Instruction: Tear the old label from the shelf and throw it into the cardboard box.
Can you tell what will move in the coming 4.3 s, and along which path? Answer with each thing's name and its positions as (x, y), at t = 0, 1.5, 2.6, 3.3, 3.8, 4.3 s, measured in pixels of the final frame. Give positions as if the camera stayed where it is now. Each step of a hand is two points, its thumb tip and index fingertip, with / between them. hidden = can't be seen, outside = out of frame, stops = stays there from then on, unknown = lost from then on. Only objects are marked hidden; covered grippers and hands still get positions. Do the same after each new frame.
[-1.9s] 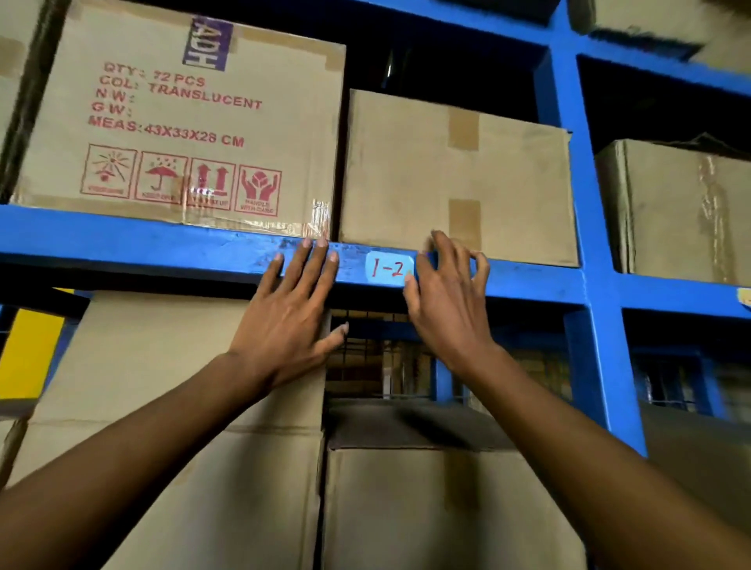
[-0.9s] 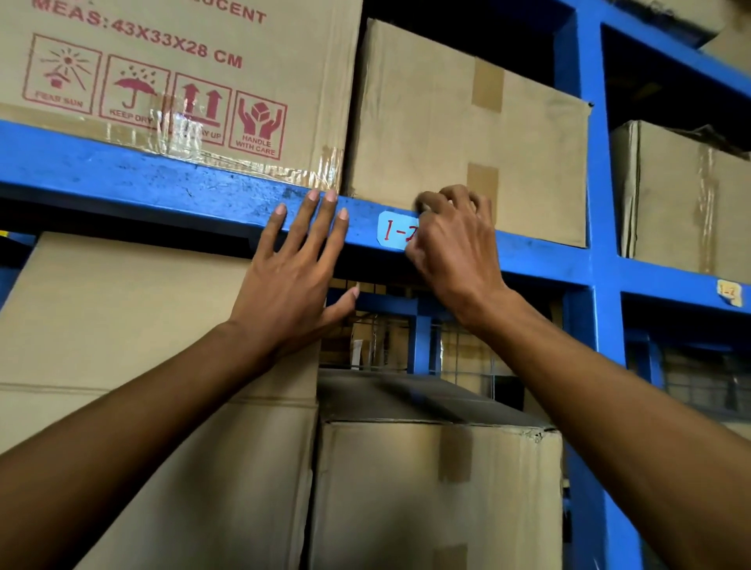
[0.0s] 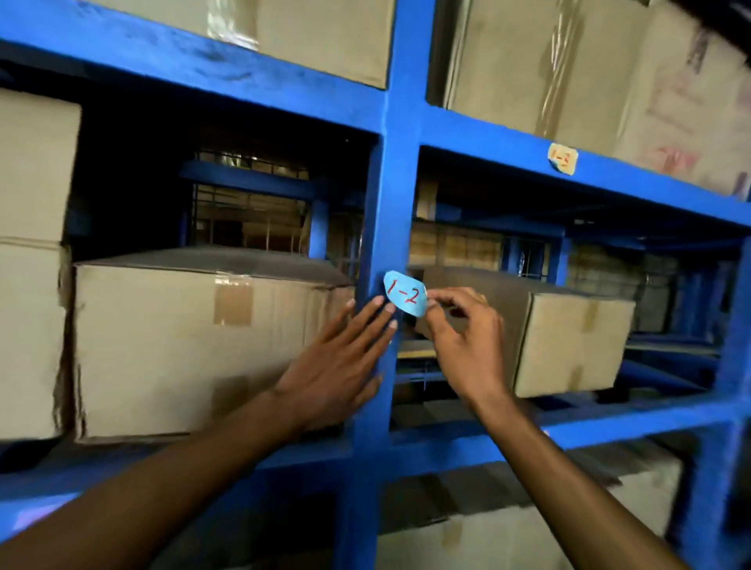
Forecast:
light blue 1-2 label: (405, 293) outside hidden hidden hidden hidden
purple 1-4 label: (41, 515) (41, 515) (41, 515) (41, 515) (101, 527) (387, 564)
left hand: (380, 370)/(385, 321) outside/(376, 557) (66, 567)/(110, 471) outside outside/(1, 466) outside/(317, 537)
right hand: (430, 303)/(419, 296) outside (174, 505)/(175, 516) (51, 539)/(79, 507) (85, 531)/(84, 535) outside

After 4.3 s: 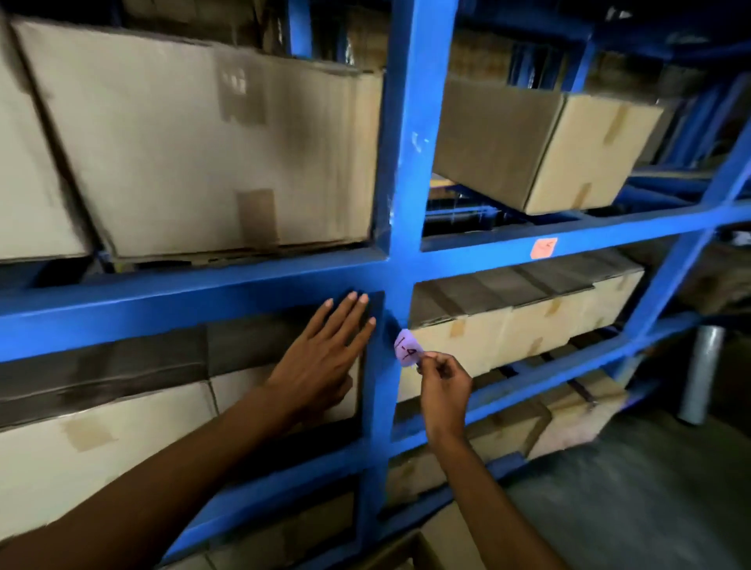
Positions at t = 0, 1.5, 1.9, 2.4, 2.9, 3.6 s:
purple 1-4 label: (408, 348) outside outside hidden hidden hidden
left hand: (333, 386)/(360, 324) (387, 459)/(394, 423) (408, 444)/(414, 404) (483, 141)/(514, 66) outside outside
right hand: (424, 362)/(420, 360) outside (457, 469)/(457, 469) (554, 91)/(557, 74) outside outside

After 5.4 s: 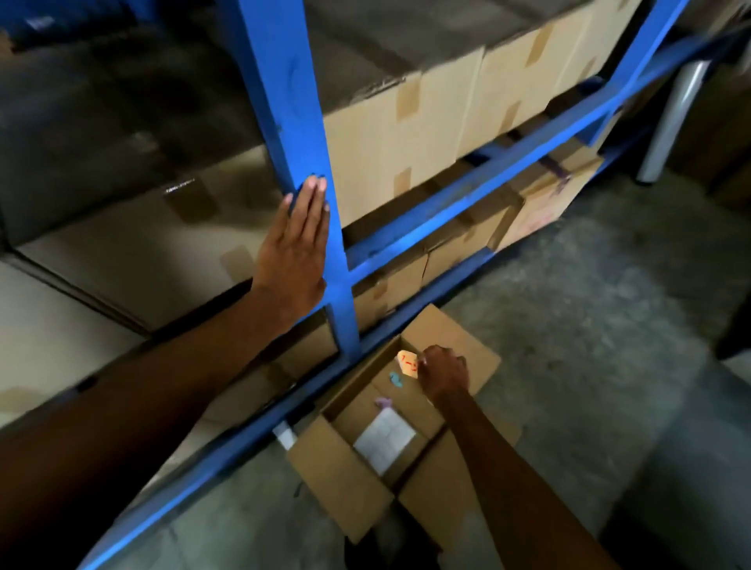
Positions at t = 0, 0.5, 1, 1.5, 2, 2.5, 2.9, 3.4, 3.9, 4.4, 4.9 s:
pale orange 1-3 label: (408, 363) (404, 383) (361, 409) (361, 409) (361, 409) (361, 409) (361, 409) (361, 409) (361, 409) (361, 409) hidden
salmon pink 1-5 label: hidden hidden outside outside outside outside (444, 73) (413, 332) (415, 404) (422, 498) hidden
left hand: (323, 259)/(323, 194) (332, 274)/(334, 196) (347, 252)/(356, 165) outside (407, 32)/outside (389, 34)/outside (327, 204)/(348, 125) (334, 298)/(348, 254) (337, 318)/(354, 263) (404, 342)/(415, 288) outside
right hand: (422, 363)/(424, 356) (417, 374)/(425, 372) (433, 308)/(438, 307) outside outside outside (455, 119)/(451, 127) (427, 349)/(430, 349) (418, 384)/(427, 381) (490, 394)/(486, 391) outside

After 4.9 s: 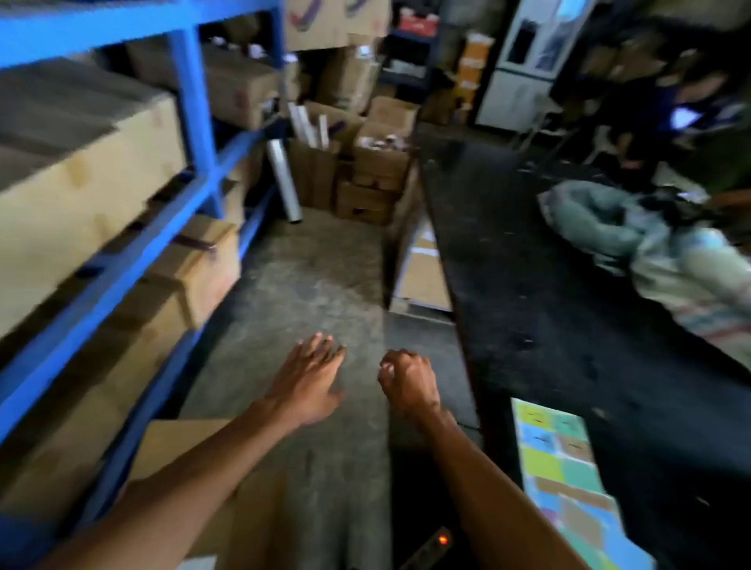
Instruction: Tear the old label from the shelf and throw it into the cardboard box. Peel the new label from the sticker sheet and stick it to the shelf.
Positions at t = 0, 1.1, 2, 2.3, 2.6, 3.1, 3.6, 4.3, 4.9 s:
multicolored sticker sheet: (559, 461) (532, 446) (180, 321) outside hidden hidden hidden hidden hidden
lime green 1-2 label: (534, 415) (501, 412) (114, 269) outside hidden hidden hidden hidden hidden
blue 1-4 label: (537, 438) (511, 434) (129, 312) outside hidden hidden hidden hidden hidden
left hand: (348, 385)/(346, 336) (501, 434)/(482, 440) (168, 294)/(148, 283) outside unknown
right hand: (385, 367)/(385, 367) (526, 426)/(536, 404) (218, 289)/(219, 252) outside unknown

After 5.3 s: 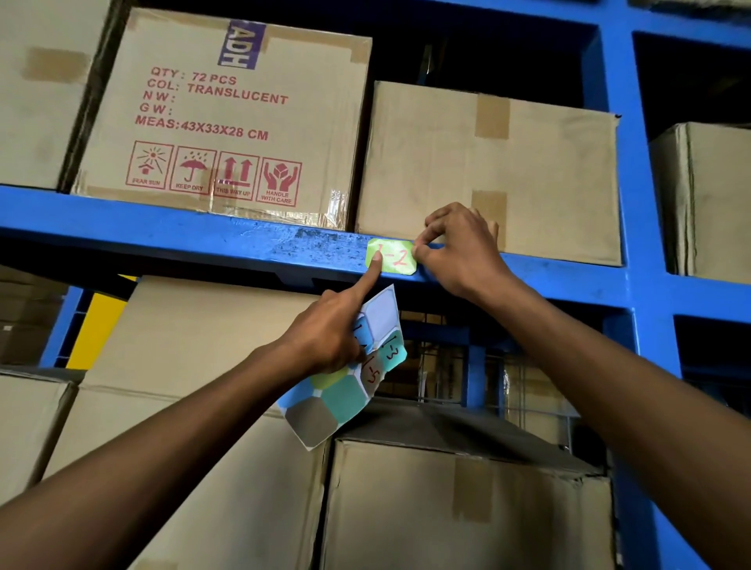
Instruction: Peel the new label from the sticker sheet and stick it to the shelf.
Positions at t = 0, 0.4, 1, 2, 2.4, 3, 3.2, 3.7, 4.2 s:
multicolored sticker sheet: (350, 370) (350, 371) (333, 373) (333, 382) (374, 405) (396, 539) outside outside outside
blue 1-4 label: (363, 334) (361, 334) (346, 337) (349, 344) (348, 365) (359, 485) (329, 564) outside outside
left hand: (363, 351)/(378, 244) (360, 352)/(378, 247) (337, 345)/(367, 247) (343, 359)/(366, 253) (373, 375)/(363, 326) (344, 437)/(369, 421) (313, 495)/(347, 493) outside outside
right hand: (419, 239)/(417, 243) (426, 239)/(429, 246) (438, 283)/(428, 238) (444, 295)/(417, 234) (412, 338)/(398, 321) (402, 503)/(407, 475) outside/(389, 524) outside outside

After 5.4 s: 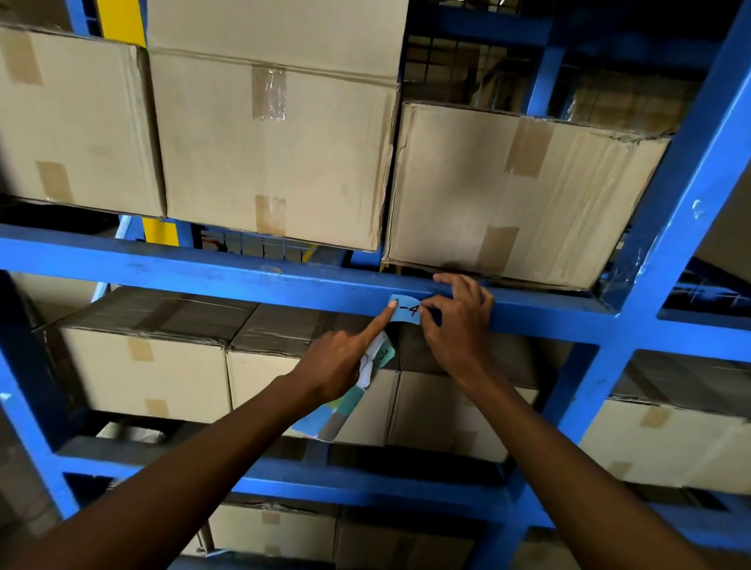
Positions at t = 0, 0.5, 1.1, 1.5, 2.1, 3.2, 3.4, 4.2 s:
multicolored sticker sheet: (350, 390) (347, 388) (347, 393) (338, 394) (303, 418) (393, 417) (499, 419) outside
left hand: (362, 351)/(385, 291) (366, 350)/(389, 291) (366, 351)/(388, 295) (361, 352)/(384, 292) (351, 356)/(386, 302) (405, 384)/(427, 318) (498, 372)/(509, 301) outside
right hand: (425, 306)/(425, 301) (424, 306)/(423, 302) (423, 302)/(425, 301) (441, 299)/(446, 296) (427, 327)/(422, 290) (503, 369)/(475, 327) (594, 362)/(583, 330) outside

